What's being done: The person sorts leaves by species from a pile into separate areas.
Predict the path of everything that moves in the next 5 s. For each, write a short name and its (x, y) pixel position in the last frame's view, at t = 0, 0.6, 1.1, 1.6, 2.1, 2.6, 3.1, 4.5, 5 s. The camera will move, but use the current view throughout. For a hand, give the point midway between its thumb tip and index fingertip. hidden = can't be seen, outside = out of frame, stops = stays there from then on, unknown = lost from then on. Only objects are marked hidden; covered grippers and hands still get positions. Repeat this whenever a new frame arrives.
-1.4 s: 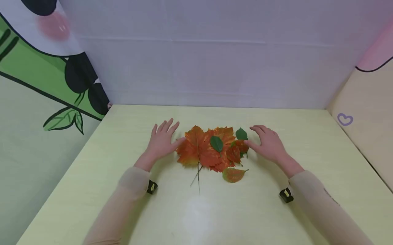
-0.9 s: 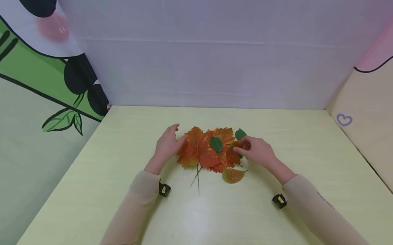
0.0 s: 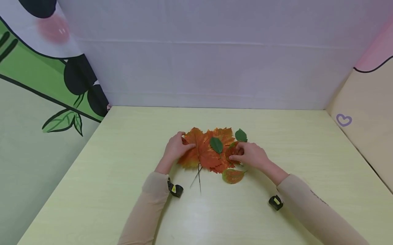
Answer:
small orange leaf: (233, 153) (236, 145) (256, 129) (269, 125) (284, 120) (295, 120) (299, 122) stops
right hand: (228, 156) (233, 151) (252, 133) (265, 127) (282, 121) (293, 121) (298, 122) (242, 140) (238, 148)

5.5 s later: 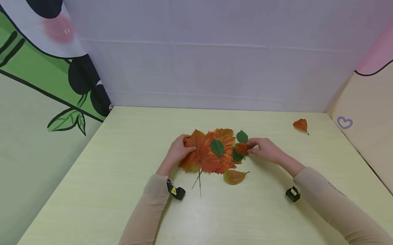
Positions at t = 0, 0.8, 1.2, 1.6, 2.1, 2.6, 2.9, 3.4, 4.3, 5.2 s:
small orange leaf: (243, 148) (262, 138) (270, 134) (276, 130) (282, 126) (288, 121) (291, 123) (296, 124) stops
right hand: (242, 149) (258, 141) (266, 136) (272, 131) (279, 126) (285, 122) (287, 122) (293, 123) (265, 131) (234, 171)

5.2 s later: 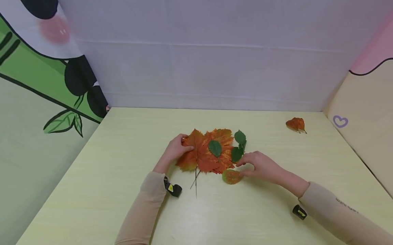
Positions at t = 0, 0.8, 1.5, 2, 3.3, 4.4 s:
small orange-green leaf: (232, 176) (233, 176) (235, 166) (243, 155) (280, 121) (285, 124)
right hand: (232, 171) (228, 179) (234, 167) (243, 154) (278, 121) (284, 123)

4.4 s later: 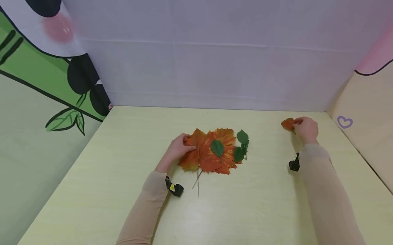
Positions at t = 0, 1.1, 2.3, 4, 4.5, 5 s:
narrow green leaf: (245, 146) (245, 145) (262, 145) (310, 144) stops
right hand: (287, 123) (240, 145) (261, 144) (309, 145) (292, 135) (259, 135)

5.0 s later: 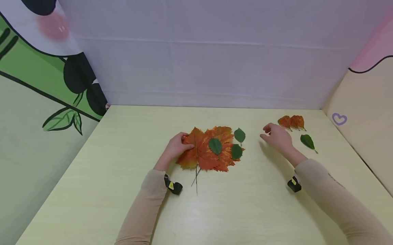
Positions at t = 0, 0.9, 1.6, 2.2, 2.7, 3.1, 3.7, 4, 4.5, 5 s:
small green leaf: (239, 135) (239, 134) (239, 134) (240, 134) (251, 133) (265, 135) (282, 136) (290, 138) (293, 141) (292, 142)
right hand: (257, 132) (233, 138) (235, 137) (241, 137) (251, 137) (264, 137) (281, 139) (289, 141) (293, 143) (288, 140)

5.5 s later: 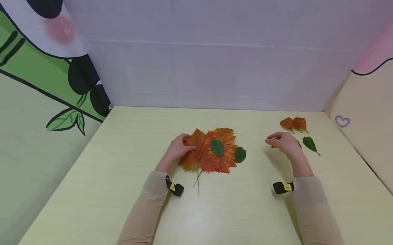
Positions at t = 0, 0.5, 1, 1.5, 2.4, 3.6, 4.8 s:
round green leaf: (240, 155) (240, 155) (240, 156) (244, 156) (264, 146) (284, 146) (284, 145)
right hand: (261, 139) (240, 147) (237, 151) (239, 150) (258, 144) (279, 141) (219, 147)

